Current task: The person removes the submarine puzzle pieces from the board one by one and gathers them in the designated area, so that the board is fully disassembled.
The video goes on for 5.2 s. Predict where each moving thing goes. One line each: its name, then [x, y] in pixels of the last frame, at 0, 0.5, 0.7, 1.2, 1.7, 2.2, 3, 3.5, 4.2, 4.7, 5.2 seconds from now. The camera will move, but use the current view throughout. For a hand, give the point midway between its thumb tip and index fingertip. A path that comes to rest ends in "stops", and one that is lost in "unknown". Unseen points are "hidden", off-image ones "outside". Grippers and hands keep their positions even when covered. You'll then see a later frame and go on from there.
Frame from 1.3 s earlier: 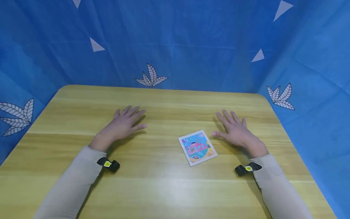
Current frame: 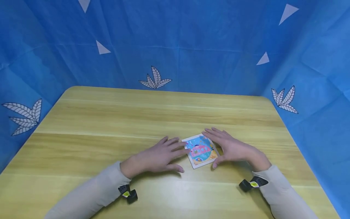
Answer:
submarine puzzle board: [201, 150] [201, 151] [200, 151] [196, 147] [192, 144] [191, 143] [182, 138] [181, 136] [181, 136] [178, 133] [177, 132]
left hand: [188, 159] [190, 165] [189, 164] [186, 158] [185, 151] [183, 147] [177, 140] [175, 137] [175, 136] [174, 133] [177, 133]
right hand: [208, 148] [207, 148] [207, 148] [206, 147] [201, 144] [200, 144] [192, 139] unknown

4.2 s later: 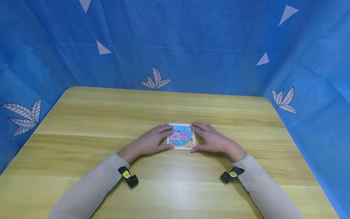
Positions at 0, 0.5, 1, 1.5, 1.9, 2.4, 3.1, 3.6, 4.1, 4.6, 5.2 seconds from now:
right hand: [191, 137] [188, 135] [187, 133] [188, 131] [187, 125] [185, 122] stops

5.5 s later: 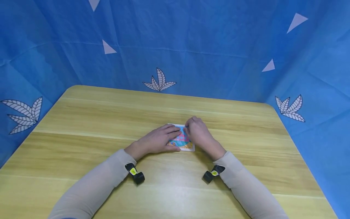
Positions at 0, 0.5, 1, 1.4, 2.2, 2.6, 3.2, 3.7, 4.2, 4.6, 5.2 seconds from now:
blue corner puzzle piece with pink spot: hidden hidden [189, 132] [189, 132] [189, 131] [190, 132] [190, 132] [193, 129] [200, 125] [204, 125] [207, 125]
right hand: [186, 128] [187, 127] [188, 127] [188, 127] [189, 127] [189, 127] [190, 127] [194, 124] [200, 120] [204, 119] [206, 120]

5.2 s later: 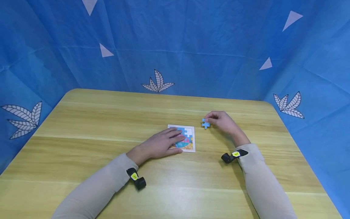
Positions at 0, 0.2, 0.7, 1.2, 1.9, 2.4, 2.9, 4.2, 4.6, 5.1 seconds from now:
blue corner puzzle piece with pink spot: [206, 124] [207, 124] [207, 125] [218, 126] [225, 126] stops
right hand: [205, 119] [206, 120] [206, 121] [216, 122] [223, 121] [224, 121] [222, 119] [195, 125] [189, 129] [187, 130]

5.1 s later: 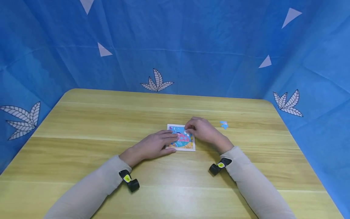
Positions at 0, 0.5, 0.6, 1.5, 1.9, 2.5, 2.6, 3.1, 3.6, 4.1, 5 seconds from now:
blue edge puzzle piece: [180, 130] [180, 130] [180, 130] [180, 129] [180, 129] [183, 126] [183, 125] [188, 122] [195, 120] [203, 118] [212, 120]
right hand: [187, 129] [186, 129] [186, 129] [184, 127] [184, 127] [187, 123] [188, 122] [193, 120] [199, 117] [207, 115] [215, 116]

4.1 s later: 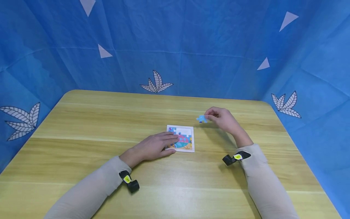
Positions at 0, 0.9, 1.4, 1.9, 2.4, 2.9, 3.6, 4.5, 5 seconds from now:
blue edge puzzle piece: [202, 119] [211, 121] [212, 124] stops
right hand: [206, 116] [214, 118] [215, 121] [216, 121] [215, 121] [213, 123] [209, 122] [196, 124] [188, 128]

